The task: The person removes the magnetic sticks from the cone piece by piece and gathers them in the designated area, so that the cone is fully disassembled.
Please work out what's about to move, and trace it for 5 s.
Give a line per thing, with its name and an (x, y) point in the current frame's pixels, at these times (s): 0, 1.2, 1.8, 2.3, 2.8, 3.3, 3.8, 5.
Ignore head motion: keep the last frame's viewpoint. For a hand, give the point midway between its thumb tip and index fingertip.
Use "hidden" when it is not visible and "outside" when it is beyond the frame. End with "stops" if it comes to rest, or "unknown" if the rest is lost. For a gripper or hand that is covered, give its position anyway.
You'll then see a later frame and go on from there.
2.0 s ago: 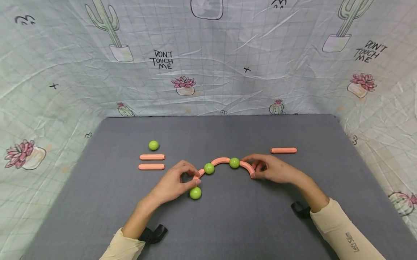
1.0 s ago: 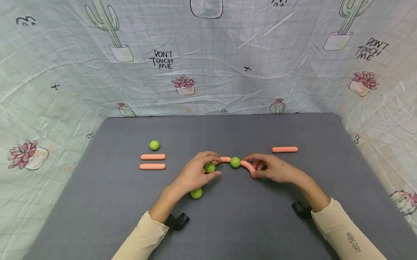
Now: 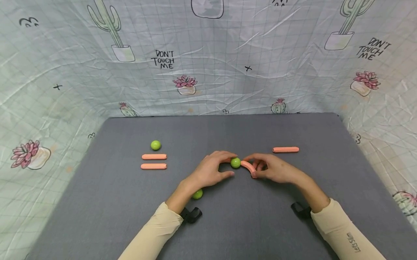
curved pink magnetic stick: (250, 166) (248, 168) (250, 166) (257, 163) (262, 165) (268, 166) (278, 166) (300, 165)
right hand: (246, 169) (245, 169) (245, 166) (250, 162) (257, 168) (263, 169) (273, 168) (296, 168)

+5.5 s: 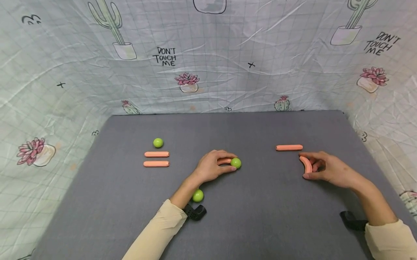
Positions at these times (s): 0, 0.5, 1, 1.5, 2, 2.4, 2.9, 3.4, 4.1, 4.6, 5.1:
left hand: (236, 164) (235, 163) (232, 162) (228, 163) (227, 163) (225, 163) (224, 163) (223, 163) (223, 163) (223, 163) (220, 163)
right hand: (302, 166) (302, 163) (292, 156) (274, 154) (256, 159) (246, 160) (237, 163) (234, 166) (233, 167) (235, 166) (235, 163)

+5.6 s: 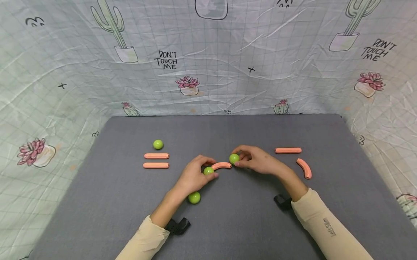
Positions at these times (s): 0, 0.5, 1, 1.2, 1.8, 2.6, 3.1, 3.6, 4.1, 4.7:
green magnetic ball: (234, 159) (230, 152) (222, 148) (219, 149) (205, 147) (195, 144) stops
right hand: (232, 161) (228, 153) (220, 150) (216, 150) (203, 148) (193, 144) (193, 143) (196, 143) (207, 147) (216, 154)

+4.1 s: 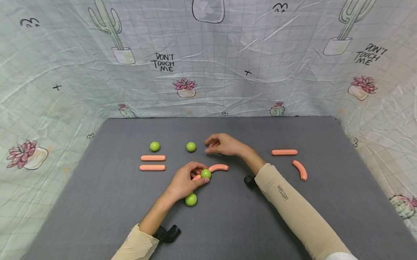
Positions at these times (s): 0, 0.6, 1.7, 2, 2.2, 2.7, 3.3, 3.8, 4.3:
curved pink magnetic stick: (219, 167) (221, 168) (225, 173) (226, 172) (227, 174) (228, 175) (232, 174) (239, 170) (249, 167)
right hand: (204, 148) (213, 156) (219, 174) (220, 174) (220, 174) (220, 175) (224, 171) (231, 167) (243, 171)

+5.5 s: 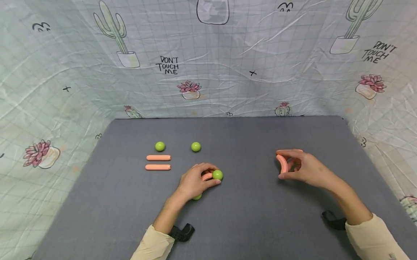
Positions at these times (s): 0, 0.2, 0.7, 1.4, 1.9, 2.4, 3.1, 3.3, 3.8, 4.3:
curved pink magnetic stick: (283, 163) (287, 164) (294, 166) (297, 170) (297, 172) stops
left hand: (219, 177) (219, 176) (218, 177) (219, 177) (218, 177) (218, 177) (213, 176) (212, 175) (209, 176) (212, 173)
right hand: (277, 166) (280, 165) (284, 166) (292, 172) (291, 173) (283, 169) (261, 167) (256, 169) (244, 170) (234, 172)

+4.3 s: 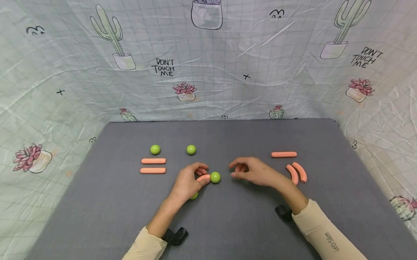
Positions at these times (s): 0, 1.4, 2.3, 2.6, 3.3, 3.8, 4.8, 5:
green magnetic ball: (215, 178) (217, 176) (218, 176) (220, 177) (217, 166) (213, 159) (204, 147) (203, 146)
right hand: (230, 173) (216, 178) (216, 179) (217, 180) (216, 169) (212, 160) (202, 148) (201, 147)

